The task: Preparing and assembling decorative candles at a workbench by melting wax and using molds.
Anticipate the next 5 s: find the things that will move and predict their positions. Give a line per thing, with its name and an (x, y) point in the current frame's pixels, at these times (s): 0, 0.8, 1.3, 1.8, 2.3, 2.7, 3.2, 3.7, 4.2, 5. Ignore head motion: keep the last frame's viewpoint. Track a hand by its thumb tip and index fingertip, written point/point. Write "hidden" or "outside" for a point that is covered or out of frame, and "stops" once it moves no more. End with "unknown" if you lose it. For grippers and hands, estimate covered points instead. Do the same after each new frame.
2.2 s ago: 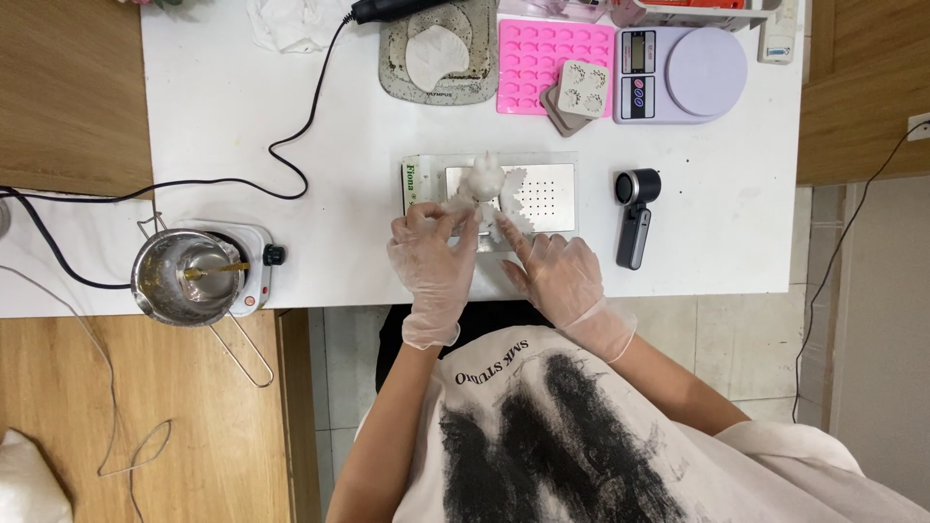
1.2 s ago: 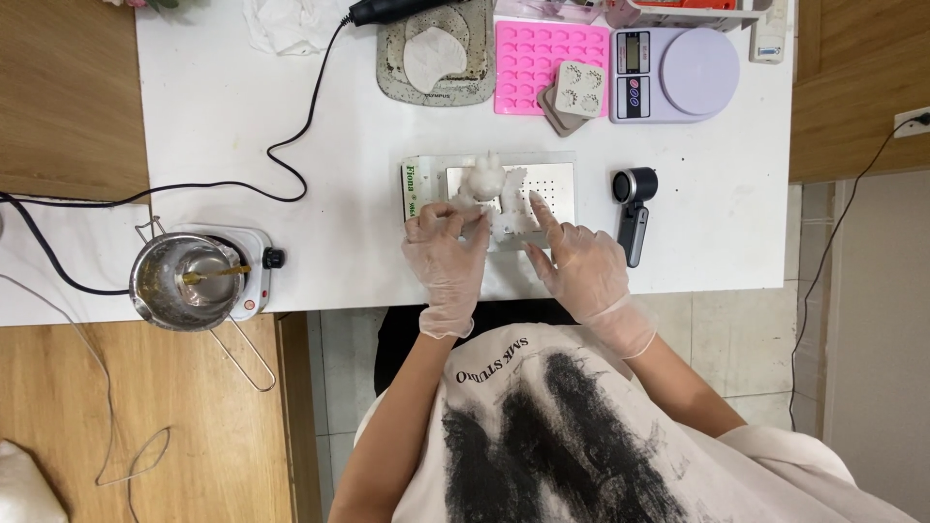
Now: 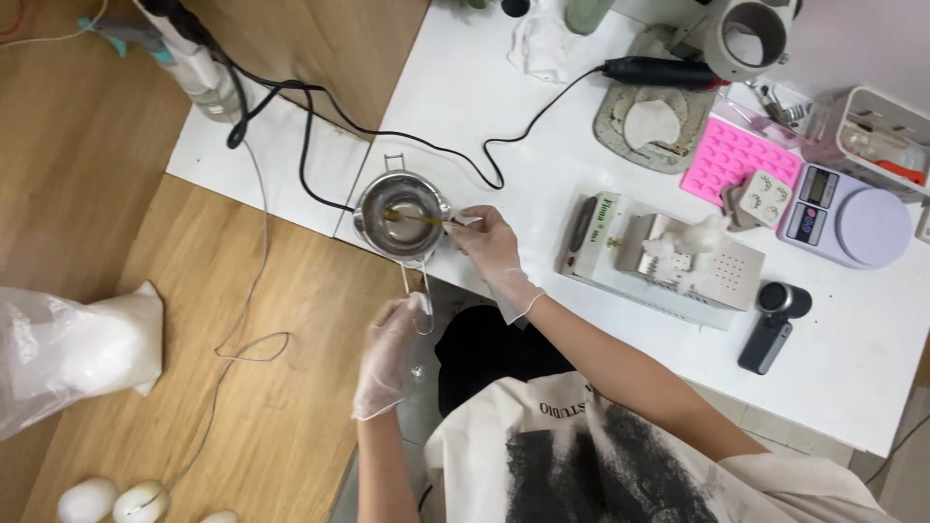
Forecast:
steel melting pot with wire handle: (401, 216) (435, 196) (531, 202) (596, 223) (442, 214) (410, 219) (412, 211) stops
gold spoon: (424, 218) (473, 202) (575, 225) (734, 301) (758, 317) stops
small white wax flower: (418, 302) (482, 301) (547, 325) (587, 343) (465, 297) (436, 299) (437, 300) (612, 282) (682, 276) (679, 276)
left hand: (413, 302)/(418, 299) (473, 301)/(471, 293) (541, 323)/(539, 314) (581, 345)/(579, 334) (460, 297)/(458, 293) (427, 296)/(429, 298) (429, 295)/(427, 290) (607, 285)/(600, 279) (676, 278)/(669, 270) (675, 277)/(667, 271)
right hand: (452, 228)/(463, 216) (526, 203)/(510, 209) (639, 233)/(612, 238) (787, 324)/(750, 322) (810, 343)/(778, 341) (816, 340)/(783, 338) (815, 340)/(782, 338) stops

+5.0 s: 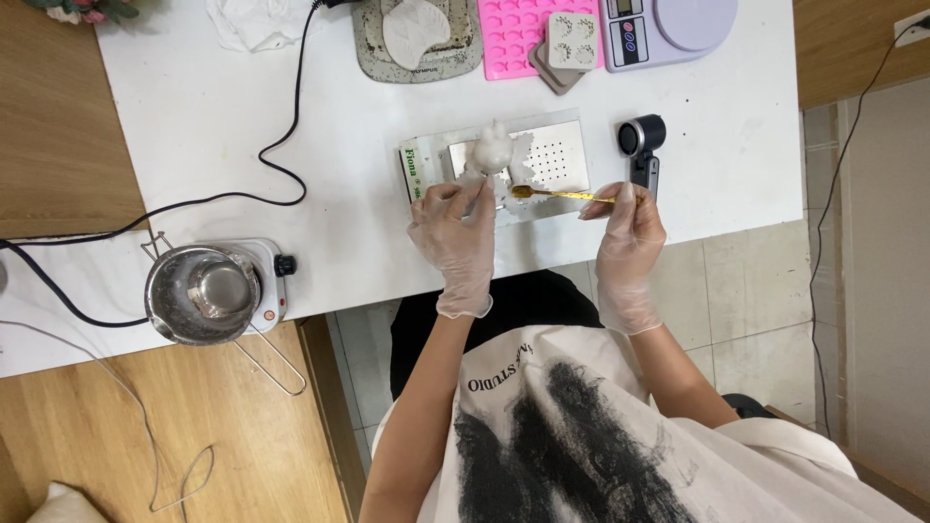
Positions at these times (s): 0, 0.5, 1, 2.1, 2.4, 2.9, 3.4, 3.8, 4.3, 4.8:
gold spoon: (565, 195) (556, 200) (576, 190) (301, 270) (270, 275) (228, 281) stops
small white wax flower: (494, 186) (494, 185) (498, 188) (493, 185) (490, 183) (487, 188) (485, 189) (483, 187) (475, 201) (472, 198)
left hand: (490, 190)/(481, 187) (486, 190)/(476, 194) (494, 192)/(486, 194) (481, 211)/(481, 188) (487, 192)/(478, 194) (479, 208)/(473, 199) (484, 195)/(477, 195) (482, 195)/(471, 194) (460, 197)/(450, 191) (457, 201)/(446, 196)
right hand: (626, 189)/(604, 195) (606, 201)/(592, 206) (636, 196)/(618, 203) (324, 273)/(309, 269) (226, 293)/(231, 291) (476, 242)/(483, 234) (504, 247)/(517, 241) stops

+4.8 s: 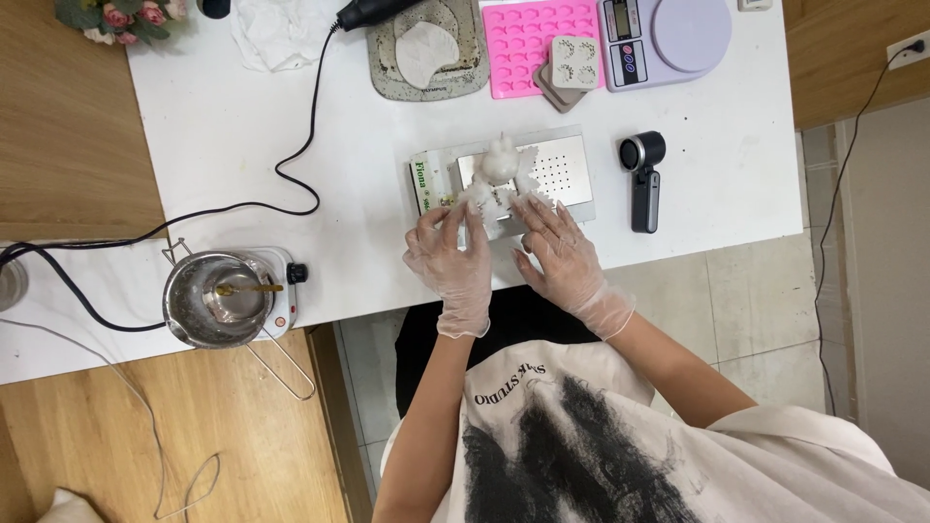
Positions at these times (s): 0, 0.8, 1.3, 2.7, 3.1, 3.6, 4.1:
small white wax flower: (490, 209) (494, 209) (497, 214) (499, 212) (496, 213) (496, 216) (519, 249)
left hand: (474, 213)/(464, 207) (484, 220)/(472, 210) (536, 249)/(522, 205) (531, 242)/(508, 201) (515, 249)/(500, 209) (506, 244)/(489, 209) (510, 242)/(512, 237)
right hand: (519, 251)/(532, 248) (536, 244)/(553, 246) (570, 232)/(587, 236) (563, 230)/(583, 231) (524, 225)/(530, 220) (575, 194)/(589, 204) (533, 284)/(544, 282)

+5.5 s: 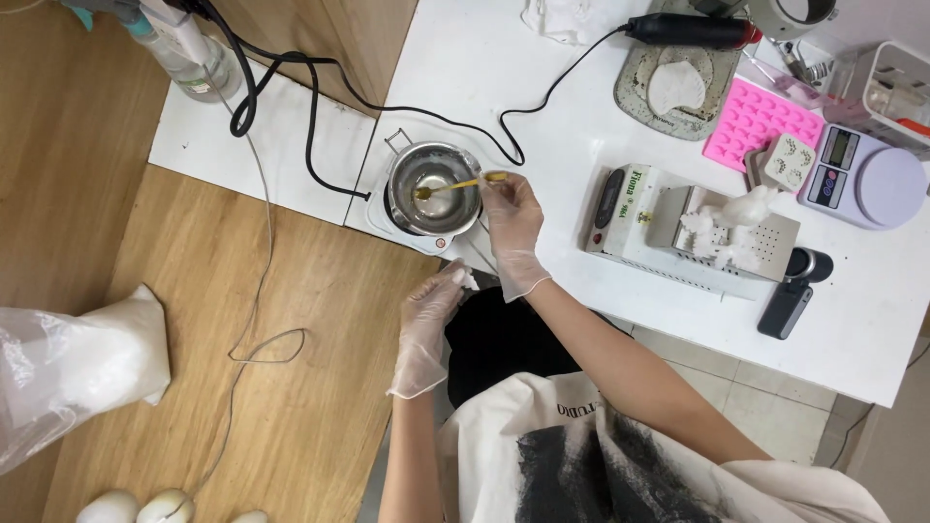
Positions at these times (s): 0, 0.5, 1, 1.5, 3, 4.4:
small white wax flower: (468, 279) (423, 259) (405, 214) (398, 211) (406, 207) (449, 252)
left hand: (455, 276)/(456, 271) (408, 255)/(414, 245) (413, 226)/(387, 202) (399, 220)/(386, 203) (402, 217)/(398, 209) (446, 265)/(440, 253)
right hand: (483, 181)/(488, 179) (481, 180)/(487, 183) (486, 163)/(490, 157) (492, 154)/(491, 160) (506, 165)/(508, 170) (483, 158)/(488, 157)

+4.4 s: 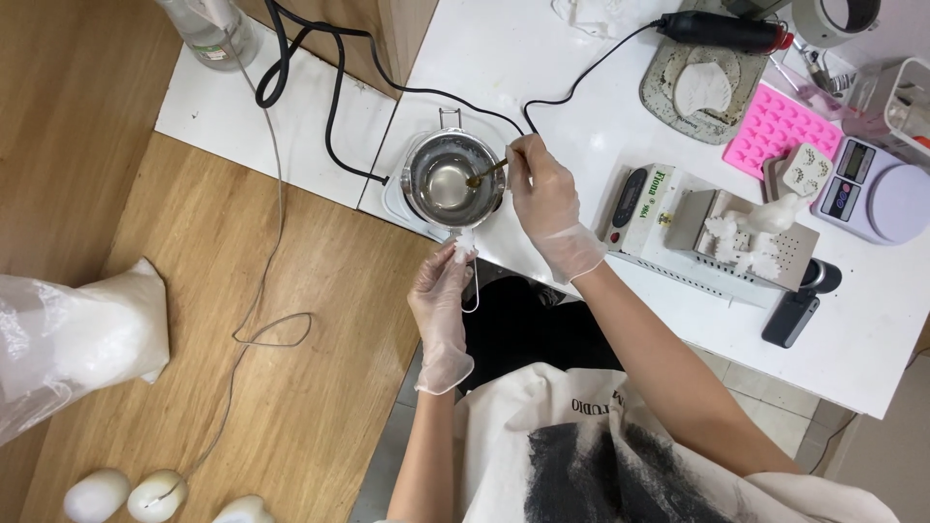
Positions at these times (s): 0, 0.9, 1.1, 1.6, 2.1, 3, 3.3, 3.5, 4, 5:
gold spoon: (493, 169) (510, 173) (514, 173) (523, 168) (528, 160) (490, 195) stops
small white wax flower: (465, 247) (443, 225) (445, 216) (451, 208) (443, 201) (722, 254) (729, 267) (730, 269) (716, 270) (726, 276)
left hand: (462, 260)/(456, 247) (444, 236)/(432, 222) (443, 221)/(434, 214) (448, 215)/(441, 207) (438, 215)/(431, 204) (688, 268)/(720, 265) (692, 270)/(725, 271) (695, 271)/(724, 270) (681, 272)/(709, 271) (663, 273)/(704, 267)
right hand: (510, 154)/(516, 154) (549, 150)/(547, 157) (556, 149)/(553, 156) (553, 151)/(554, 155) (559, 153)/(558, 155) (703, 368)/(706, 346) (726, 342)/(752, 305) (725, 329)/(743, 286) (711, 326)/(733, 279) (704, 326)/(728, 276)

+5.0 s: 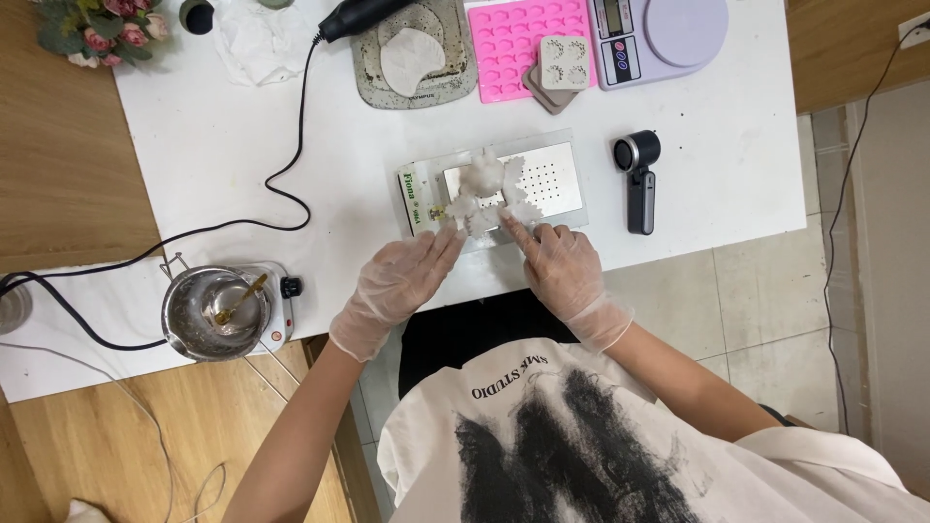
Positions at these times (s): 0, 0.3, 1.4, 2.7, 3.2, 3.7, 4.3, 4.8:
left hand: (438, 254)/(458, 230) (434, 257)/(456, 232) (491, 274)/(508, 248) (521, 292)/(518, 248) (519, 289)/(518, 248) (523, 292)/(517, 248) (526, 305)/(525, 294) (498, 301)/(492, 280)
right hand: (532, 255)/(505, 209) (532, 258)/(507, 209) (554, 239)/(557, 191) (576, 238)/(591, 184) (578, 238)/(595, 185) (605, 200)/(620, 156) (575, 97)/(578, 76) (569, 84)/(579, 72)

